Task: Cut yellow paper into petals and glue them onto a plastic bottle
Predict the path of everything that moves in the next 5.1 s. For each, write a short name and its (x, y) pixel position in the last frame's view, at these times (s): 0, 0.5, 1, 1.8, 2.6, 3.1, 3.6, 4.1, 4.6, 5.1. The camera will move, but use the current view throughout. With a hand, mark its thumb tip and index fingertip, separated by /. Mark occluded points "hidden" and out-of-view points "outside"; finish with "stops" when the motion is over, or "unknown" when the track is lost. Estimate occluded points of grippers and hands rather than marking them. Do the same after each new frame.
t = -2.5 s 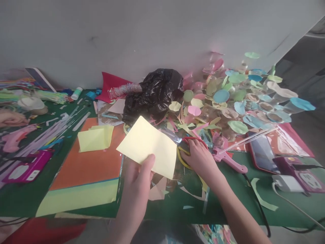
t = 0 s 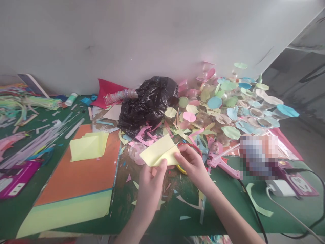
yellow and red handled scissors: (183, 156) (183, 156) (183, 156) (183, 156) (176, 151) (177, 150) (177, 149) (181, 156) (176, 168) (175, 170)
small yellow paper square: (160, 152) (162, 152) (162, 151) (166, 153) (131, 155) (139, 150) (136, 149) (125, 144) (126, 141) (140, 142)
left hand: (167, 157)/(165, 152) (163, 160)/(163, 167) (158, 161)/(155, 177) (168, 164)/(171, 180) (141, 157)/(142, 152) (142, 156)/(140, 154) (138, 155)/(137, 155) (128, 150)/(133, 160) (130, 150)/(132, 158) (144, 153)/(146, 162)
right hand: (176, 153)/(177, 158) (177, 152)/(178, 157) (182, 159)/(179, 151) (189, 144)/(183, 163) (179, 151)/(177, 156) (179, 155)/(183, 151) (179, 155)/(181, 148) (172, 164)/(176, 160) (167, 179)/(173, 171) (166, 181)/(171, 174)

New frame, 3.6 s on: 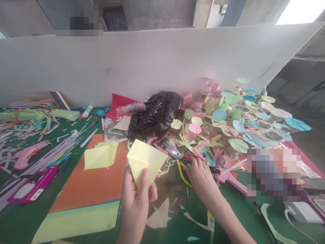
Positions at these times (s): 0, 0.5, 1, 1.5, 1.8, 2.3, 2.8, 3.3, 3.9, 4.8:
yellow and red handled scissors: (183, 161) (187, 169) (183, 181) (181, 183) (181, 182) (180, 181) (181, 181) (181, 175) (180, 161) (180, 163)
small yellow paper square: (145, 161) (136, 155) (136, 152) (149, 154) (150, 154) (152, 156) (158, 158) (165, 166) (163, 178) (169, 190)
yellow paper offcut strip: hidden hidden hidden hidden hidden hidden hidden (173, 152) (164, 161) (164, 161)
left hand: (147, 167)/(146, 166) (138, 162)/(141, 171) (140, 161)/(141, 169) (152, 164)/(154, 174) (152, 164)/(154, 174) (156, 165)/(155, 178) (161, 169)/(159, 185) (169, 173)/(167, 185) (175, 186)/(168, 177) (166, 196)/(167, 183)
right hand: (185, 166)/(187, 159) (179, 176)/(183, 173) (174, 193)/(180, 184) (173, 194)/(178, 187) (173, 192)/(180, 188) (173, 192)/(180, 187) (176, 189)/(177, 184) (176, 182)/(178, 184) (181, 168)/(184, 162) (174, 185)/(178, 189)

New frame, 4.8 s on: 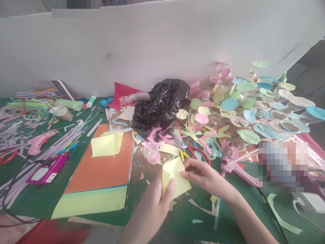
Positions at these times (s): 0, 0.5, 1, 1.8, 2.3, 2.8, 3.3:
small yellow paper square: (175, 177) (103, 155) (109, 144) (102, 147) stops
large yellow paper sheet: (90, 201) (90, 201) (90, 201) (90, 201) (90, 201) (69, 206) (62, 210)
left hand: (173, 182)/(173, 170) (105, 155)/(102, 157) (105, 144)/(97, 138) (93, 156)/(89, 148) (108, 212)/(113, 204) (114, 209)/(117, 205) (112, 207)/(116, 205)
right hand: (181, 173)/(184, 176) (182, 171)/(182, 175) (181, 170)/(181, 174) (179, 171)/(178, 175) (179, 171)/(178, 175) (197, 154)/(197, 165) (199, 152)/(198, 163)

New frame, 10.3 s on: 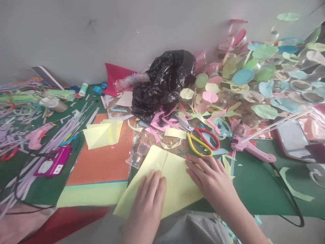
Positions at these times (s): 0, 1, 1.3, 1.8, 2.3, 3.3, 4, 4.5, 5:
large yellow paper sheet: (168, 180) (167, 167) (169, 167) (167, 167) (163, 168) (184, 96) (194, 86) (194, 84) (233, 43)
clear plastic bottle piece: (139, 155) (139, 155) (139, 155) (139, 155) (139, 155) (135, 151) (134, 125) stops
left hand: (152, 196)/(165, 180) (149, 177)/(162, 165) (148, 177)/(162, 165) (149, 177)/(163, 165) (164, 196)/(168, 185) (134, 156)/(128, 143) (140, 126)/(137, 115) (139, 127)/(140, 116) (197, 151)/(189, 121)
right hand: (191, 168)/(187, 163) (181, 212)/(172, 195) (210, 191)/(204, 171) (215, 186)/(221, 165) (188, 150)/(184, 145) (214, 119)/(213, 123) (205, 117)/(204, 125) (205, 118)/(204, 125) (216, 124)/(209, 119)

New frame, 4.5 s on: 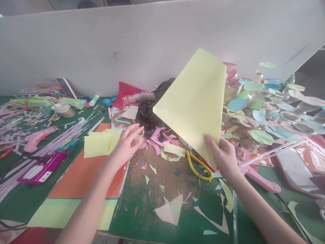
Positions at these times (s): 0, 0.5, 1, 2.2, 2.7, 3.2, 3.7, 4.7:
yellow and red handled scissors: (197, 161) (197, 161) (197, 161) (197, 161) (197, 161) (189, 152) (195, 146) (203, 145)
large yellow paper sheet: (196, 105) (228, 78) (204, 112) (217, 119) (213, 121) (151, 89) (134, 82) (145, 87)
left hand: (141, 139)/(144, 128) (197, 169)/(190, 138) (189, 138)/(188, 139) (193, 150)/(189, 130) (181, 133)/(178, 128) (148, 122)/(147, 119) (140, 122)/(138, 118) (139, 119)/(139, 116)
right hand: (206, 136)/(205, 144) (216, 144)/(209, 138) (205, 141)/(199, 135) (209, 140)/(201, 134) (204, 150)/(191, 146) (196, 159)/(197, 156) (190, 151)/(197, 149) (194, 154)/(200, 152)

